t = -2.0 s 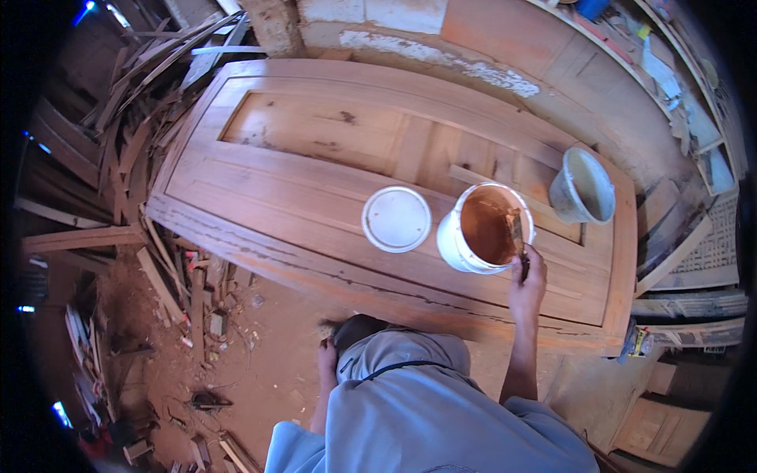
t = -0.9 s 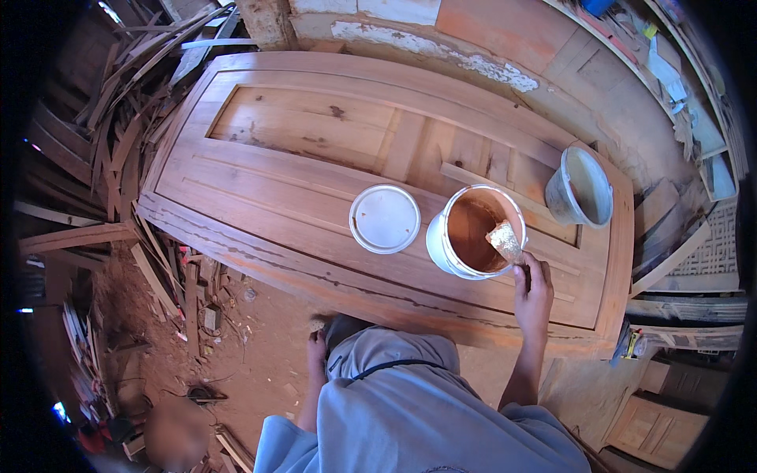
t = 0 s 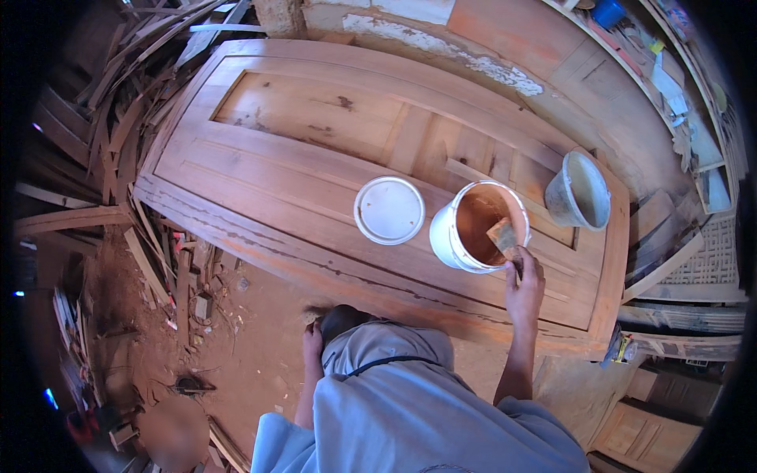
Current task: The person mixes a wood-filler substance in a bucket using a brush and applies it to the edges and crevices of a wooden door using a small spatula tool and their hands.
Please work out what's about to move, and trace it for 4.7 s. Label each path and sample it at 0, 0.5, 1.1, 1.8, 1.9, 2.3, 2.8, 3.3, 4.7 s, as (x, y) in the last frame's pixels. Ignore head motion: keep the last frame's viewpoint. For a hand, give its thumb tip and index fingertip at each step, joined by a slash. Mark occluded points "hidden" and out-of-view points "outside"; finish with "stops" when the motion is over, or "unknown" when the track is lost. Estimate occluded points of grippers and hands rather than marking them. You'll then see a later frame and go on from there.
metal putty knife with wooden handle: (510, 248) (444, 285) (230, 280) (222, 254) (221, 255) (228, 257) (235, 260) (227, 252) (245, 261)
left hand: (317, 322)/(316, 322) (244, 300)/(248, 303) (155, 205)/(166, 211) stops
right hand: (514, 263)/(522, 246) (445, 282)/(455, 260) (226, 275)/(237, 264) (216, 258)/(226, 245) (216, 259)/(226, 246) (222, 260)/(233, 247) (228, 265)/(238, 252) (221, 263)/(228, 250) (238, 265)/(249, 252)

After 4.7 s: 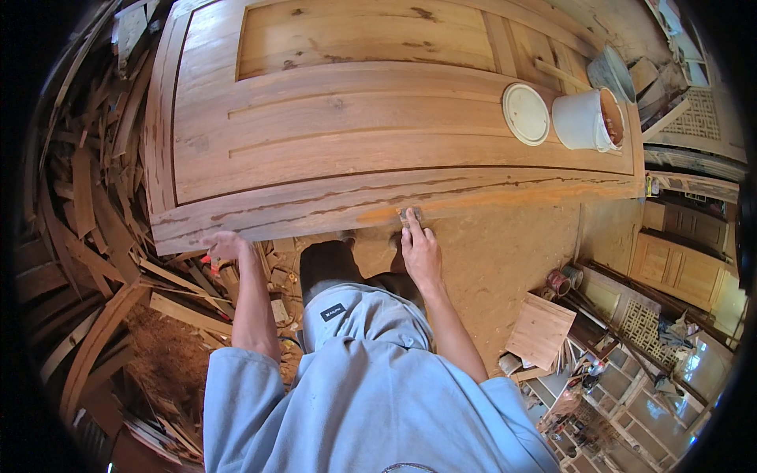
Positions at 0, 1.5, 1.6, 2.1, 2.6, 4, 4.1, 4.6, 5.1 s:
metal putty knife with wooden handle: (413, 222) (468, 211) (481, 249) (509, 284) (560, 289) (623, 186) stops
left hand: (197, 240)/(220, 244) (199, 238)/(218, 243) (198, 237)/(216, 241) (202, 235)/(208, 230) (474, 249)/(457, 251) (595, 173)/(590, 165) (598, 173)/(592, 166) (620, 187)/(613, 181) (625, 191)/(618, 184)
right hand: (406, 232)/(410, 210) (465, 216)/(461, 203) (472, 225)/(466, 219) (524, 273)/(513, 279) (570, 286)/(561, 288) (622, 192)/(624, 184) stops

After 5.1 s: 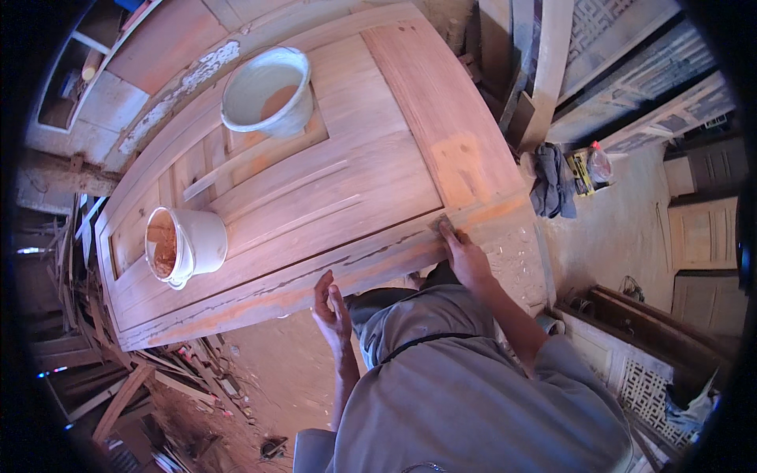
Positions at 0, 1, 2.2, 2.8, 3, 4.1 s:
metal putty knife with wooden handle: (445, 231) (448, 230) (455, 232) (503, 234) (498, 243) (496, 207)
left hand: (331, 285)/(328, 273) (332, 301)/(329, 290) (321, 277)/(321, 265) (319, 294)/(320, 283) (316, 290)/(317, 280) (342, 267)/(342, 259)
right hand: (449, 247)/(445, 226) (451, 245)/(445, 224) (465, 244)/(458, 230) (484, 217)/(476, 216) (498, 223)/(483, 223) (497, 213)/(498, 194)

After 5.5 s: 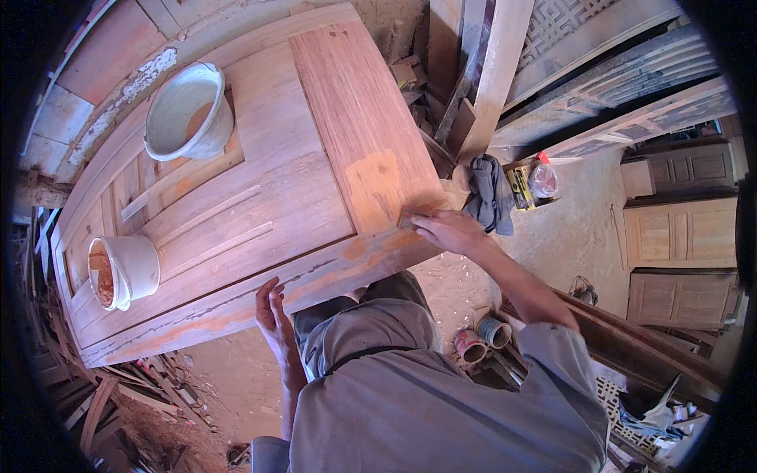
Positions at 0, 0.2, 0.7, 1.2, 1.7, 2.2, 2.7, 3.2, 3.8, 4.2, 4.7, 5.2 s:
metal putty knife with wooden handle: (413, 222) (434, 216) (440, 216) (441, 203) (509, 241) (417, 263) (403, 266) (412, 263) (424, 255) (429, 261) (425, 251) (430, 250)
left hand: (270, 292)/(274, 280) (266, 294)/(270, 283) (269, 289)/(271, 280) (275, 291)/(277, 280) (248, 301)/(255, 290) (263, 268)/(270, 258) (266, 296)/(272, 287) (261, 297)/(269, 287) (267, 295)/(274, 286) (272, 294)/(278, 285) (265, 296)/(274, 286) (265, 295)/(272, 285)
right hand: (424, 233)/(414, 218) (442, 226)/(434, 215) (445, 227)/(444, 204) (444, 210)/(442, 195) (500, 215)/(492, 210) (422, 279)/(427, 255) (399, 280)/(399, 257) (407, 276)/(408, 253) (426, 266)/(427, 246) (428, 272)/(427, 253) (430, 260)/(423, 247) (432, 262)/(433, 242)

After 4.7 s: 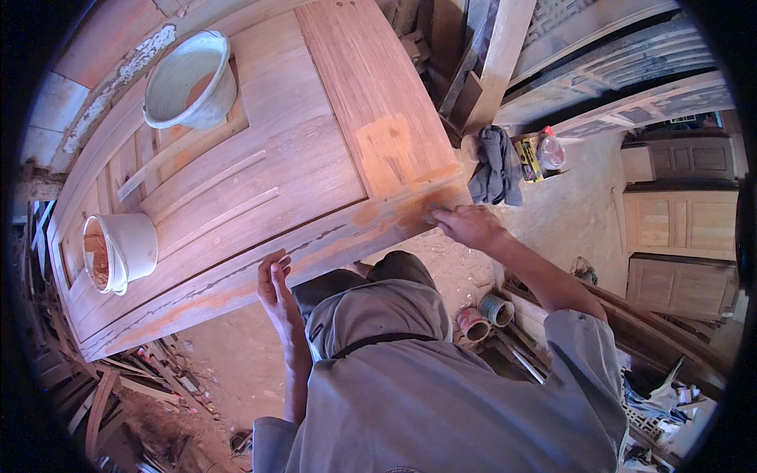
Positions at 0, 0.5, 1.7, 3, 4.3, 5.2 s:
metal putty knife with wooden handle: (438, 218) (442, 217) (466, 225) (380, 254) (397, 246) (111, 248)
left hand: (272, 263)/(280, 253) (272, 262)/(279, 252) (274, 260)/(281, 250) (260, 258)/(265, 250) (228, 305)/(235, 295) (136, 337)/(140, 328)
right hand: (443, 226)/(435, 213) (444, 229)/(445, 208) (463, 235)/(459, 215) (380, 256)/(382, 257) (392, 242)/(411, 241) (131, 248)/(106, 238)

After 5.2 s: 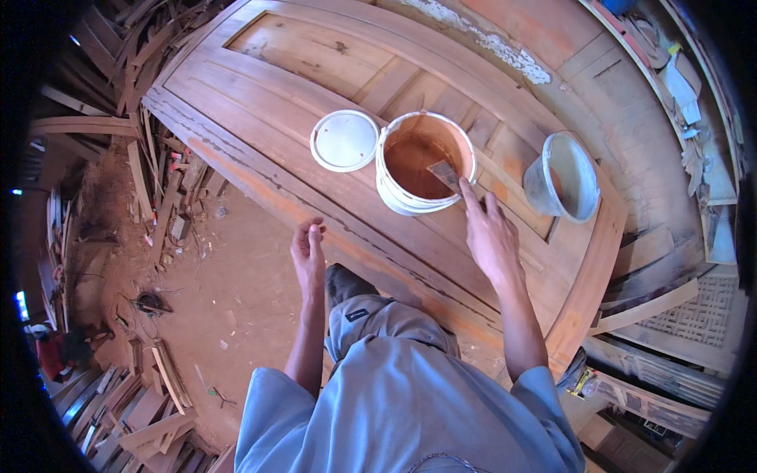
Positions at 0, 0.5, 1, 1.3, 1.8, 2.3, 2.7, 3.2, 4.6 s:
metal putty knife with wooden handle: (455, 184) (435, 154) (426, 182) (451, 178) (441, 174) (448, 178) (451, 180) (435, 196) (481, 339)
left hand: (314, 225)/(320, 221) (348, 200)/(348, 195) (337, 207)/(341, 202) (340, 196)/(346, 192) (359, 198)/(365, 194) (360, 201)/(366, 197) (363, 201)/(370, 199) (362, 204)/(370, 202) (370, 114)/(360, 103)
right hand: (481, 224)/(471, 179) (443, 168)/(440, 157) (439, 179)/(435, 183) (464, 173)/(456, 181) (447, 194)/(454, 183) (455, 205)/(463, 186) (454, 203)/(467, 179) (444, 199)/(426, 188) (472, 348)/(482, 335)

